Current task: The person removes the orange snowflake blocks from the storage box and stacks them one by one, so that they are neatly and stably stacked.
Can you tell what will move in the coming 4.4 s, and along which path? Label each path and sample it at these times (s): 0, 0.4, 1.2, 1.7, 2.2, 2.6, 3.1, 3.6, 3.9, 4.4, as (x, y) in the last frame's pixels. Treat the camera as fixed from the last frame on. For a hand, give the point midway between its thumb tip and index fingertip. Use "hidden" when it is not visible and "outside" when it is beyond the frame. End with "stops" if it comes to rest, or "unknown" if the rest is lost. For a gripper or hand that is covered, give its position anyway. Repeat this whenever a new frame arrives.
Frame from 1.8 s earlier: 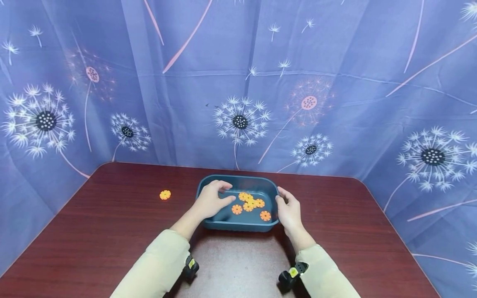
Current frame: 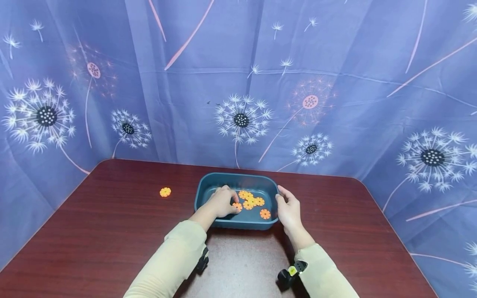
orange snowflake block: (238, 207) (238, 207) (239, 203) (235, 199) (228, 194) (222, 190) (212, 186) (191, 180) (181, 180) (168, 185)
left hand: (242, 208) (242, 207) (240, 200) (237, 195) (229, 189) (223, 186) (211, 182) (190, 178) (179, 178) (166, 182)

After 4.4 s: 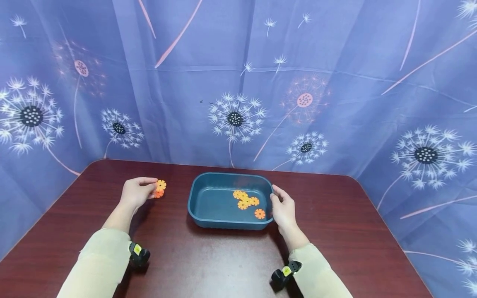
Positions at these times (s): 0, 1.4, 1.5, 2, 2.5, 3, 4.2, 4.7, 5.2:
left hand: (159, 183) (155, 190) (154, 190) (160, 179) (180, 177) (207, 180) (241, 192) (256, 198) (265, 206)

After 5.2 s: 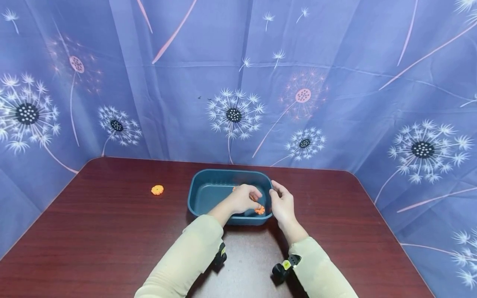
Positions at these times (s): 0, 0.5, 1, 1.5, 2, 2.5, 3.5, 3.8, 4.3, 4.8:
orange snowflake block: (260, 210) (260, 209) (260, 210) (260, 212) (260, 212) (258, 207) (242, 196) (233, 192) (221, 187) (208, 181)
left hand: (264, 202) (263, 208) (264, 210) (262, 211) (261, 208) (260, 205) (242, 192) (235, 189) (222, 184) (210, 178)

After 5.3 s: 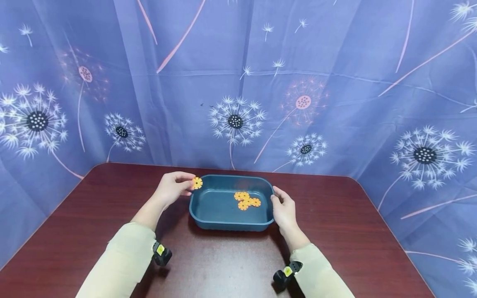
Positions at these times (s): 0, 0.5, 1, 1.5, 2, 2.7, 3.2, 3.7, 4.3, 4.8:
orange snowflake block: (197, 183) (180, 183) (168, 184) (159, 189) (158, 193) stops
left hand: (196, 181) (178, 180) (165, 182) (157, 186) (157, 190) (157, 192) (157, 190) (164, 178) (187, 178) (206, 179)

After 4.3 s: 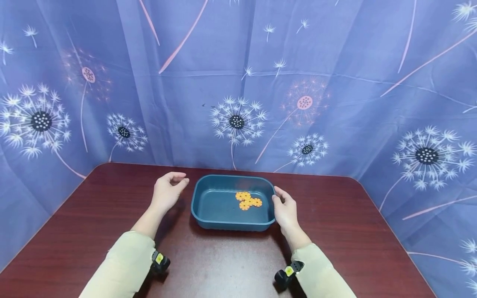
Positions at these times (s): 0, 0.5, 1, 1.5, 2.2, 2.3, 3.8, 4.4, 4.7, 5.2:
left hand: (189, 178) (208, 179) (223, 182) (237, 186) (248, 186) (250, 187) (250, 202) (250, 199) (251, 194) (249, 192)

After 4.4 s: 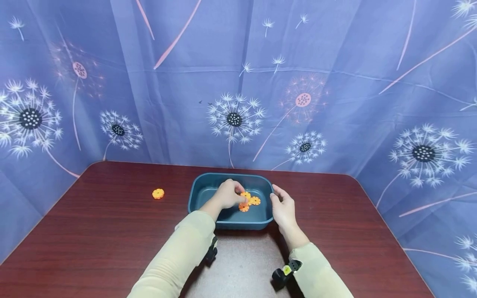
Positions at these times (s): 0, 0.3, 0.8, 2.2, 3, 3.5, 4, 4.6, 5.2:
orange snowflake block: (246, 195) (246, 192) (245, 189) (222, 186) (207, 183) (195, 183) (181, 183) (162, 184) (156, 189)
left hand: (248, 197) (249, 192) (247, 191) (225, 188) (209, 185) (197, 185) (183, 185) (163, 185) (158, 190)

